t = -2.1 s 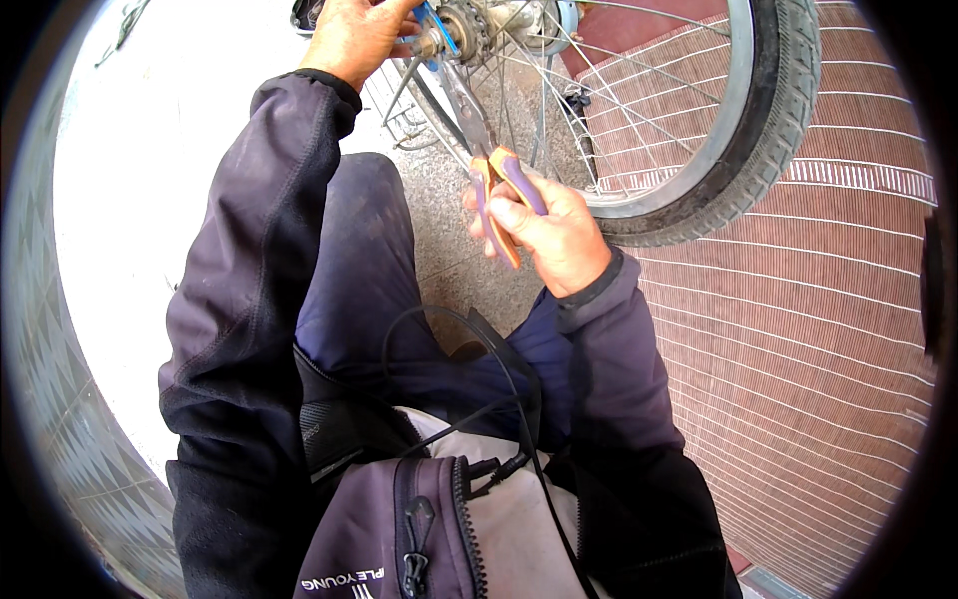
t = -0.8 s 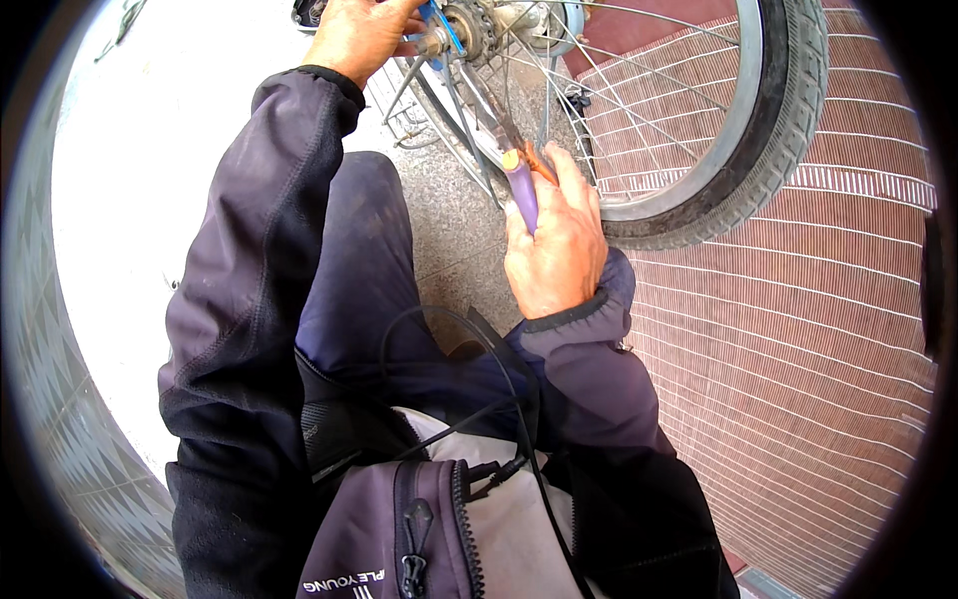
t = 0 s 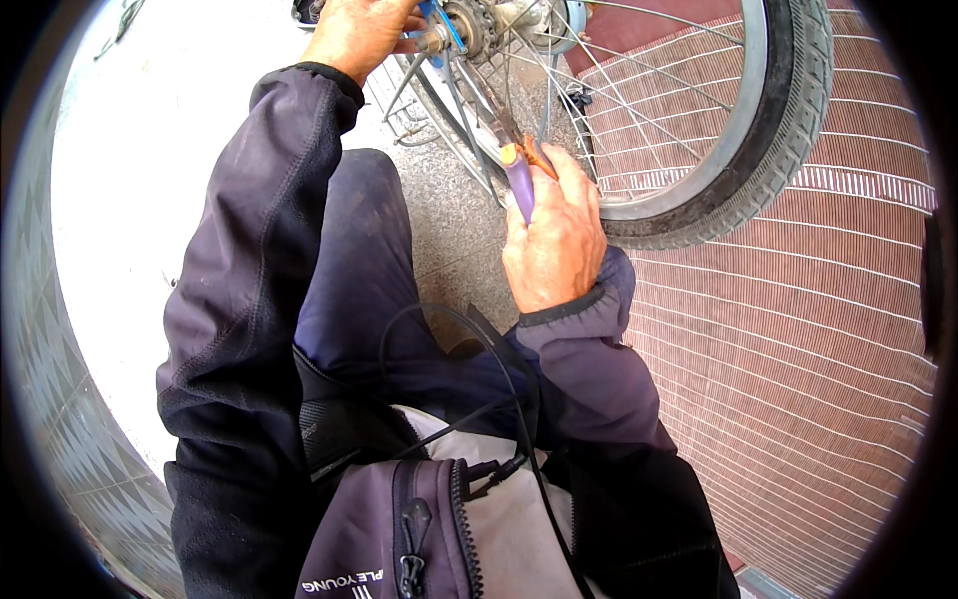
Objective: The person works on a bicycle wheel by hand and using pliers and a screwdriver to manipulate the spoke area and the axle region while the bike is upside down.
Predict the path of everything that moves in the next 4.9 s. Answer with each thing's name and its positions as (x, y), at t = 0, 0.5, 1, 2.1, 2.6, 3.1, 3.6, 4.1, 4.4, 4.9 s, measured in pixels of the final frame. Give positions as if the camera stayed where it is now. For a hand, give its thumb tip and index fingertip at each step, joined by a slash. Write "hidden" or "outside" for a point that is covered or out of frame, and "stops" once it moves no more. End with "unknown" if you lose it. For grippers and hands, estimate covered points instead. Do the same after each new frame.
purple and orange long-nose pliers: (518, 151) (515, 152) (509, 151) (506, 148) (502, 168) (490, 163) (491, 161) (493, 162) (494, 161) (459, 154)
right hand: (523, 202)/(527, 156) (506, 190)/(552, 156) (490, 189)/(541, 163) (490, 188)/(498, 177) (495, 205)/(492, 186) (502, 180)/(472, 176) (503, 183)/(473, 174) (505, 183)/(472, 176) (506, 181)/(475, 174) (462, 179)/(440, 172)

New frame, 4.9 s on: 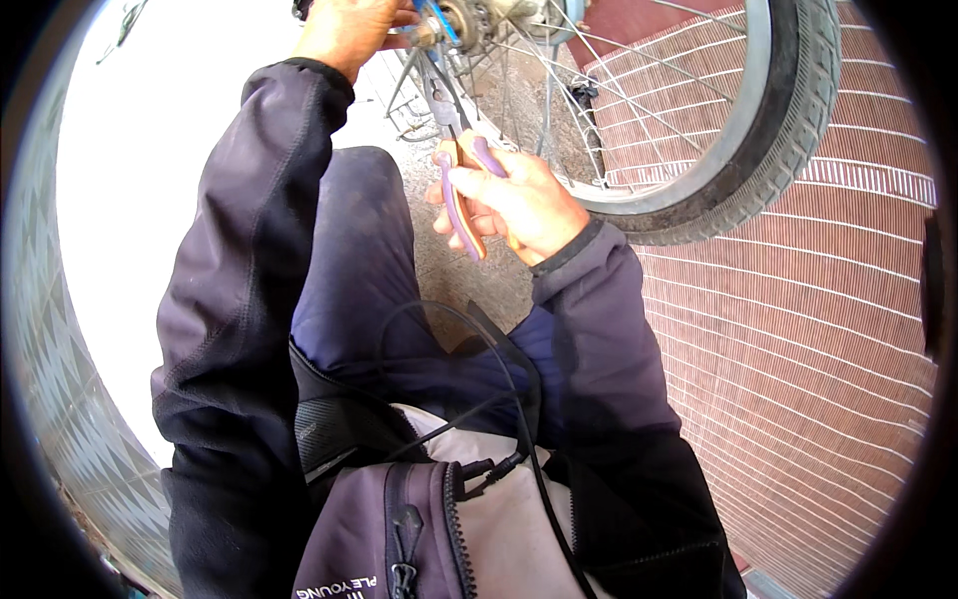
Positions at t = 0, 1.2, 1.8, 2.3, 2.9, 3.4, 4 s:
purple and orange long-nose pliers: (457, 147) (457, 298) (509, 201) (510, 153) (517, 199) (507, 241) (488, 195)
right hand: (460, 173)/(439, 166) (456, 337)/(432, 331) (506, 265)/(515, 221) (525, 225)/(521, 161) (509, 272)/(484, 252) (499, 303)/(504, 280) (487, 271)/(477, 234)

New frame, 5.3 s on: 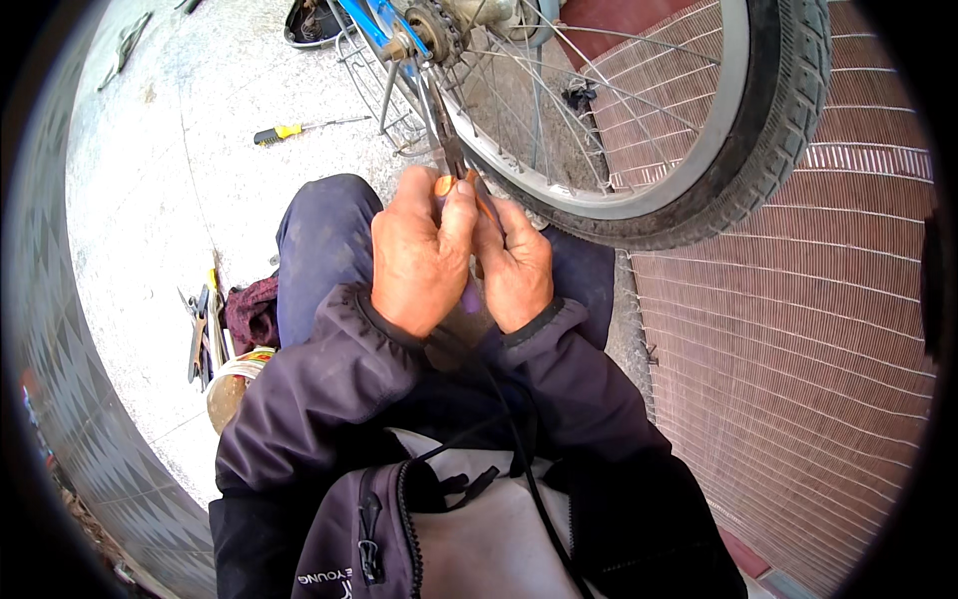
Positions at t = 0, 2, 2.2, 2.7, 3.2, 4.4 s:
left hand: (462, 187)/(448, 202) (466, 173)/(434, 185) (466, 169)/(438, 171) (476, 163)/(476, 174) (491, 163)/(466, 183) (491, 165)/(484, 171)
right hand: (472, 216)/(467, 199) (418, 264)/(470, 180) (437, 261)/(464, 176) (441, 258)/(467, 172) (458, 264)/(458, 189) (460, 239)/(468, 177)

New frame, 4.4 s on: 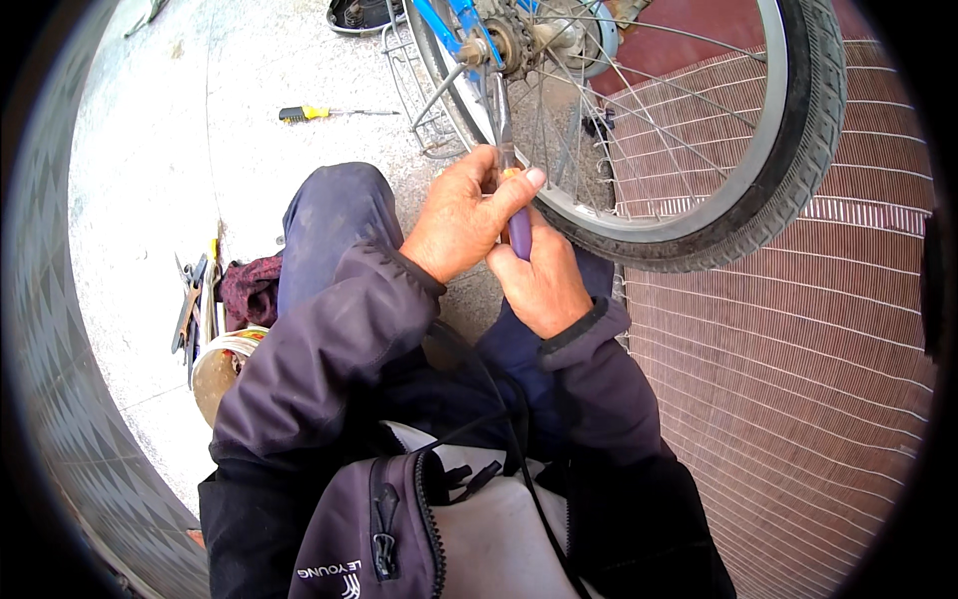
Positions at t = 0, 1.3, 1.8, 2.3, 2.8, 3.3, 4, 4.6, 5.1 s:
purple and orange long-nose pliers: (509, 171) (521, 174) (509, 181) (530, 175) (532, 174) (530, 170) (526, 169) (520, 172) (497, 240)
blue bicycle: (530, 39) (531, 39) (528, 40) (530, 39) (531, 37) (532, 37) (531, 39) (530, 41) (500, 20)
left hand: (534, 177)/(522, 182) (489, 133)/(491, 127) (486, 129)/(492, 133) (490, 129)/(492, 140) (492, 129)/(493, 144) (492, 130)/(493, 139) (491, 130)/(493, 137) (487, 131)/(487, 144) (477, 132)/(477, 142)
right hand: (494, 242)/(505, 185) (515, 238)/(502, 221) (503, 251)/(511, 219) (524, 243)/(581, 182) (524, 240)/(587, 178) (520, 236)/(579, 176) (517, 231)/(562, 175) (512, 235)/(551, 180) (507, 292)/(519, 245)

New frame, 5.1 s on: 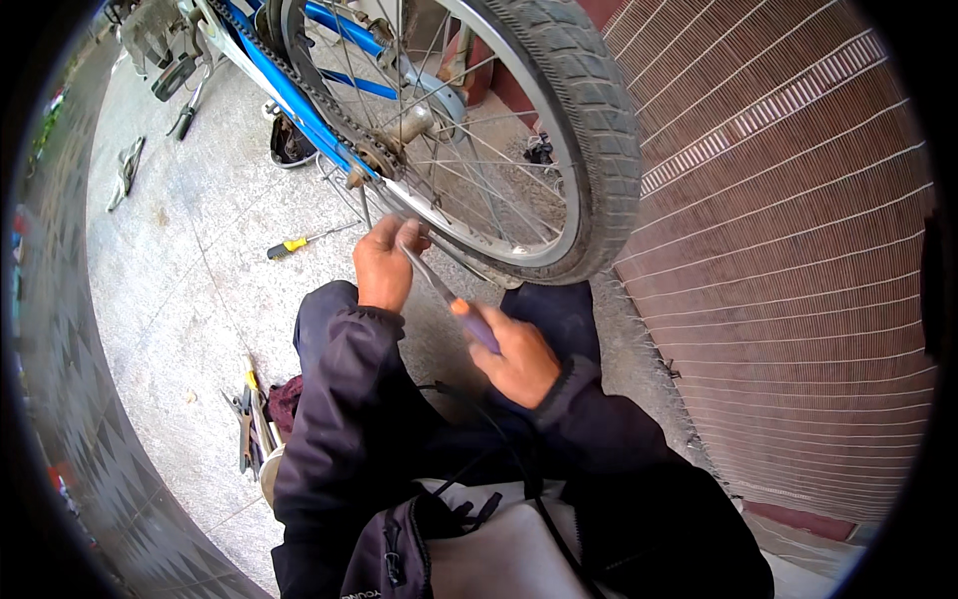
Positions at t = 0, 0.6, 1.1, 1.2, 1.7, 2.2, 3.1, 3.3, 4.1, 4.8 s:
purple and orange long-nose pliers: (457, 305) (600, 267) (599, 235) (599, 238) (525, 301) (507, 254) (476, 260) (472, 258) (478, 204) (464, 189)
blue bicycle: (382, 127) (366, 115) (358, 112) (359, 114) (292, 171) (295, 211) (311, 213) (310, 214) (313, 221) (318, 223)
left hand: (412, 221)/(418, 228) (404, 211)/(410, 222) (401, 208)/(413, 220) (398, 210)/(411, 220) (338, 281)/(341, 285) (344, 285)/(355, 294) (347, 266)/(362, 279) (348, 270)/(361, 279) stops
right hand: (480, 345)/(477, 302) (583, 300)/(580, 276) (574, 259)/(572, 234) (573, 262)/(570, 238) (512, 334)/(518, 302) (523, 273)/(503, 260) (523, 288)/(479, 272) (520, 287)/(479, 264) (525, 209)/(478, 202) (510, 183)/(466, 188)

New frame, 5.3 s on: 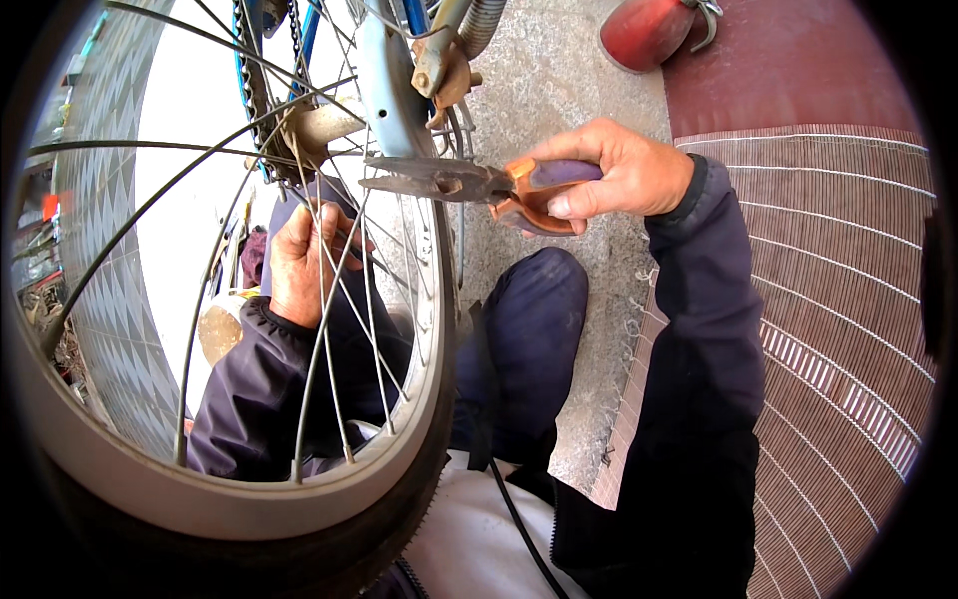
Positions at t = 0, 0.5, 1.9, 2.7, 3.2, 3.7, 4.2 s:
purple and orange long-nose pliers: (500, 186) (504, 186) (461, 190) (496, 303) (519, 280) (475, 304) (457, 305)
blue bicycle: (317, 126) (316, 126) (314, 126) (324, 122) (337, 113) (334, 116) (328, 114)
right hand: (560, 212)/(510, 184) (569, 216)/(514, 185) (492, 225)/(458, 197) (510, 368)/(483, 292) (509, 343)/(496, 285) (500, 393)/(459, 319) (484, 399)/(443, 346)

